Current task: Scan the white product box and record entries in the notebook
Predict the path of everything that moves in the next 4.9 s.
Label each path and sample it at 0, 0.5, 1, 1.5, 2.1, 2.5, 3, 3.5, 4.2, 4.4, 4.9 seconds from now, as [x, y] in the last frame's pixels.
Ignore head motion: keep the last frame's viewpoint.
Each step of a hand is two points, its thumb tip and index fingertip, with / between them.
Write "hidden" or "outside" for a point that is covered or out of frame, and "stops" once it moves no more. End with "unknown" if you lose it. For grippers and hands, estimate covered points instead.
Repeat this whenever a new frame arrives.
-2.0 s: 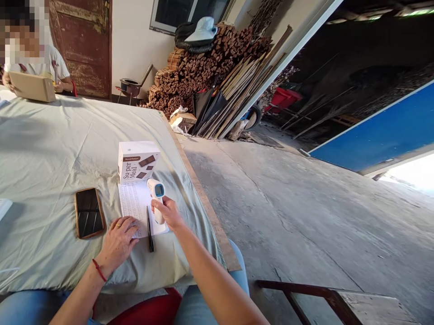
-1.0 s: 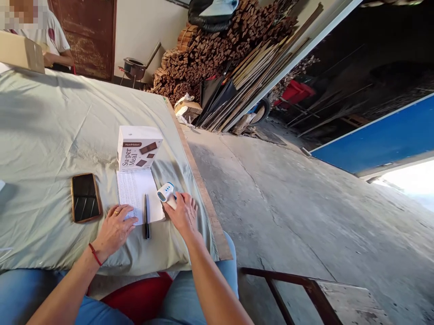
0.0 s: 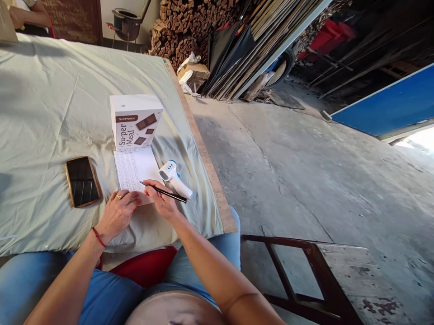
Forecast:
white and blue handheld infrared thermometer: [174, 179] [174, 179] [174, 179] [174, 179] [174, 179] [174, 179] [174, 179] [174, 179] [170, 168] [169, 163] [148, 134]
black pen: [165, 192] [165, 193] [163, 193] [163, 193] [164, 192] [164, 192] [166, 193] [169, 198] [151, 200] stops
right hand: [148, 188]/[143, 186] [146, 191]/[145, 193] [145, 191]/[143, 194] [146, 190]/[144, 194] [147, 191]/[145, 194] [148, 190]/[146, 194] [149, 189]/[147, 192] [153, 188]/[148, 188] [169, 179]/[173, 168] [167, 176]/[168, 170] [139, 142]/[143, 148]

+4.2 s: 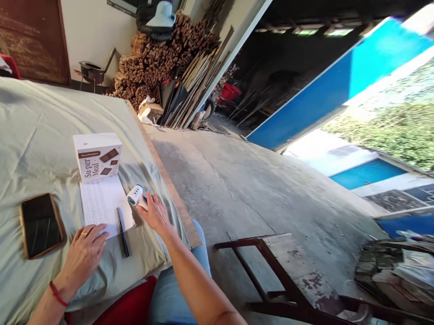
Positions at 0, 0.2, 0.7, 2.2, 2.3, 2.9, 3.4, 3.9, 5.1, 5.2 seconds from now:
white and blue handheld infrared thermometer: [138, 197] [136, 193] [114, 169] [121, 187] [126, 195] [131, 200] [129, 209] stops
black pen: [123, 232] [123, 232] [123, 232] [123, 232] [123, 232] [123, 232] [123, 232] [132, 234] [131, 228] [131, 228]
right hand: [140, 207]/[142, 196] [138, 205]/[138, 198] [107, 176]/[111, 181] [112, 198]/[118, 201] [117, 206]/[123, 209] [127, 211]/[129, 205] [122, 219]/[120, 214] [120, 225]/[116, 214] [113, 227]/[113, 232] [113, 227]/[113, 232]

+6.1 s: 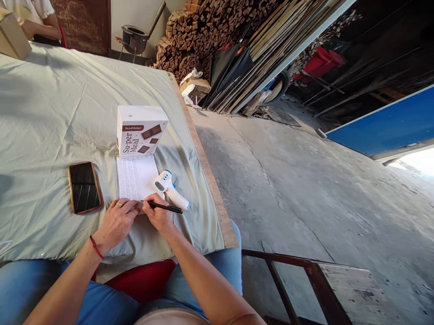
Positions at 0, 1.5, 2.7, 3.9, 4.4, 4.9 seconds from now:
white and blue handheld infrared thermometer: [170, 189] [170, 189] hidden [156, 148] [182, 187] [170, 184]
black pen: [163, 207] [162, 210] [149, 217] stops

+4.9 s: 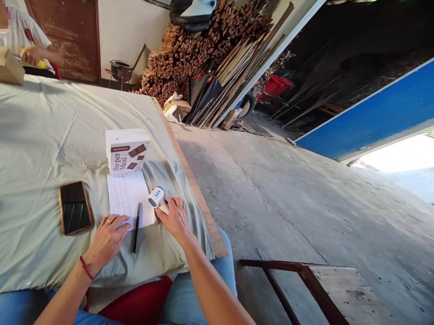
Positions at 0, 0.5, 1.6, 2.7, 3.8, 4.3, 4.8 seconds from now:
black pen: [137, 228] [137, 228] [155, 221] stops
right hand: [159, 207]/[161, 200] [146, 220]/[138, 222] [137, 219]/[137, 222] stops

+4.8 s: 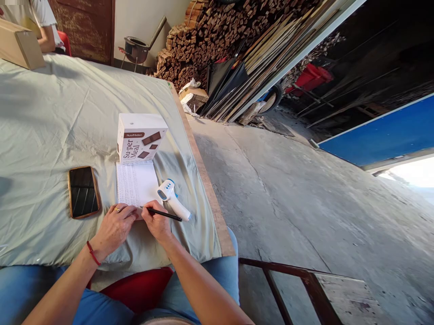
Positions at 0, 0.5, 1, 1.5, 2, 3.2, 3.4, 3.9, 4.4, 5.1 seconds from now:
white and blue handheld infrared thermometer: [172, 198] [172, 198] [172, 198] [172, 198] [172, 198] [158, 163] [155, 158] [153, 149] [153, 149] [157, 156]
black pen: [162, 213] [161, 212] [162, 214] [165, 214] [166, 216] [152, 223] stops
right hand: [145, 208]/[144, 211] [145, 208]/[144, 212] [146, 209]/[145, 213] [147, 208]/[146, 212] [148, 208]/[144, 210] [150, 171]/[150, 173] [147, 165]/[146, 169] [143, 155]/[144, 160] [142, 153]/[142, 156] [146, 164]/[148, 168]

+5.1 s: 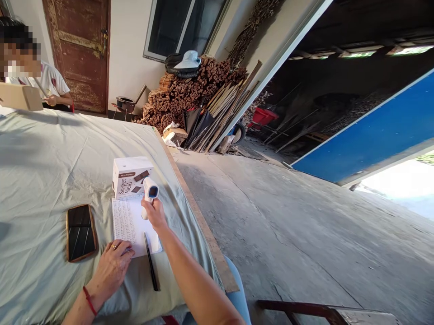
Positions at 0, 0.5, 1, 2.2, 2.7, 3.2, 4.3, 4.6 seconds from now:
white and blue handheld infrared thermometer: [151, 192] [158, 229] [163, 224] [169, 230] stops
black pen: [151, 262] [151, 262] [151, 262] hidden hidden [144, 259] [165, 256] [163, 256]
left hand: [126, 254]/[134, 256] [128, 254]/[135, 254] [128, 257]/[135, 256] [136, 270]/[136, 267] [137, 271]/[137, 267] [135, 271]/[136, 266] [130, 258]/[135, 260] [130, 258]/[137, 259]
right hand: [142, 200]/[144, 203] [155, 239]/[158, 242] [164, 234]/[166, 227] unknown

